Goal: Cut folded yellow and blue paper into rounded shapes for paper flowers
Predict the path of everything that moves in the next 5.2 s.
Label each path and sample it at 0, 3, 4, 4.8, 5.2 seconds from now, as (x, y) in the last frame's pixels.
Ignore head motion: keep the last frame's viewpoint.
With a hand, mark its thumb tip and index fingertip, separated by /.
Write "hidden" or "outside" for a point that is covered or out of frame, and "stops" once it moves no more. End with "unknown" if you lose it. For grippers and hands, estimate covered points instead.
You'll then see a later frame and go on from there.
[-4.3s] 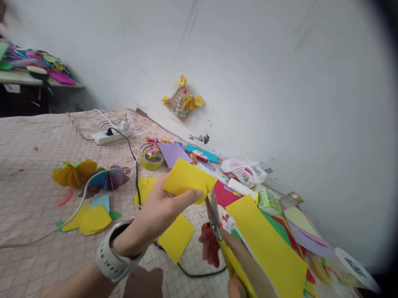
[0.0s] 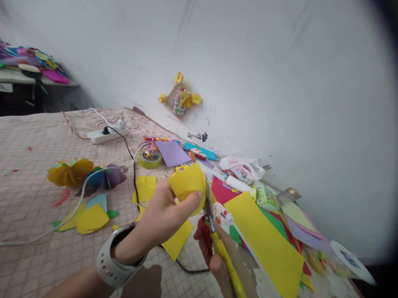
left hand: (205, 193)/(200, 199) (208, 199)/(203, 206) (208, 198)/(208, 202) (199, 199)/(201, 196) (202, 199)/(203, 199)
right hand: (208, 258)/(195, 245) (213, 276)/(198, 250) (213, 276)/(205, 252) (210, 272)/(201, 248) (210, 269)/(200, 251)

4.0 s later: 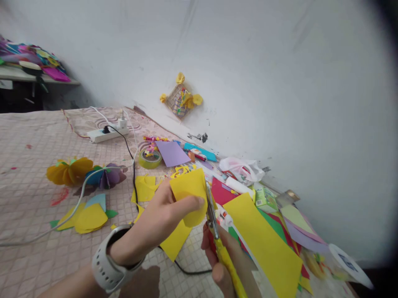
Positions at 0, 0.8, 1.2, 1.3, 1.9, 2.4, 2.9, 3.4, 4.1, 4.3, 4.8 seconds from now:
scissors with red and yellow handles: (214, 228) (210, 227) (211, 226) (212, 226) (212, 225) (212, 226) (213, 226) (278, 223) (259, 216) (225, 226) (209, 232)
folded yellow paper with rounded edge: (190, 195) (187, 193) (189, 195) (189, 195) (189, 194) (189, 195) (189, 195) (213, 223) (217, 229) (191, 187) (181, 183)
left hand: (209, 199)/(209, 203) (200, 199)/(202, 197) (203, 200)/(203, 200) (203, 201)/(203, 201) (203, 201)/(202, 199) (203, 199)/(203, 195) (204, 202)/(203, 201) (219, 232)/(215, 238) (229, 220)/(223, 231) (204, 184)/(198, 191) (194, 175)/(192, 178)
right hand: (214, 278)/(205, 254) (211, 274)/(200, 249) (210, 271)/(199, 252) (213, 268)/(199, 249) (212, 263)/(197, 245) (213, 265)/(201, 245) (218, 267)/(205, 253) (241, 235)/(238, 231) (232, 227)/(223, 223) (223, 241)/(203, 235) (198, 260)/(193, 247)

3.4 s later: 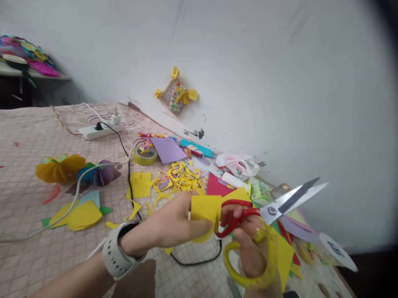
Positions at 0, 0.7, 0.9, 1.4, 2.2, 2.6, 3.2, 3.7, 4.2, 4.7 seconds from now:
scissors with red and yellow handles: (269, 214) (251, 208) (218, 218) (202, 225) hidden hidden hidden (209, 225) stops
folded yellow paper with rounded edge: (205, 216) (209, 221) (182, 181) (171, 177) (187, 197) stops
left hand: (211, 224)/(207, 230) (220, 212)/(215, 223) (195, 177)/(190, 185) (184, 169)/(183, 172) (202, 190)/(196, 201) (202, 192)/(196, 203) (201, 191)/(196, 203) (201, 192)/(195, 204) stops
right hand: (233, 227)/(231, 223) (224, 219)/(216, 216) (215, 233)/(197, 228) (190, 252)/(187, 239) unknown

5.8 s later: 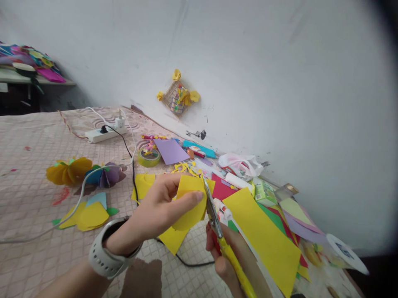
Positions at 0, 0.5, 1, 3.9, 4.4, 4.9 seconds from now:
scissors with red and yellow handles: (216, 228) (231, 253) hidden hidden hidden (308, 272)
folded yellow paper with rounded edge: (190, 201) (201, 223) (202, 228) (199, 239) (200, 238) (210, 239)
left hand: (209, 194)/(201, 206) (228, 221)/(219, 232) (230, 227)/(223, 238) (225, 243)/(219, 259) (225, 242)/(219, 256) (223, 236)/(212, 245)
right hand: (219, 266)/(209, 255) (224, 280)/(221, 288) unknown

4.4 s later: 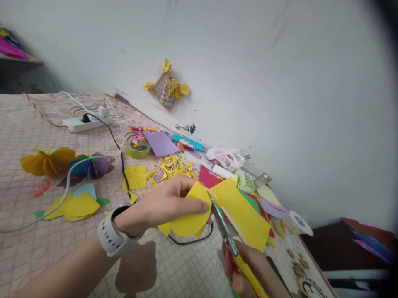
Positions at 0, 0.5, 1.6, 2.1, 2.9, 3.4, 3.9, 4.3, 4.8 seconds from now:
scissors with red and yellow handles: hidden (272, 229) (226, 190) (213, 194) (197, 199) (197, 196) stops
folded yellow paper with rounded edge: (193, 209) (201, 212) (197, 185) (163, 150) (180, 166) stops
left hand: (214, 209)/(209, 221) (212, 209)/(203, 217) (207, 185)/(199, 190) (176, 149)/(171, 154) (194, 167)/(186, 172) (193, 166)/(184, 173) stops

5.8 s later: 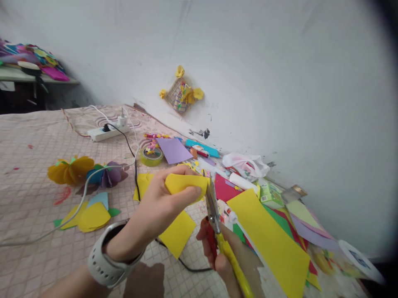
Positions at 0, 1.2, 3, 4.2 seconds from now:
scissors with red and yellow handles: (215, 224) (218, 225) outside outside
folded yellow paper with rounded edge: (187, 185) (187, 189) hidden (71, 232)
right hand: (218, 252)/(200, 245) (218, 251)/(208, 246) outside (176, 243)/(179, 232)

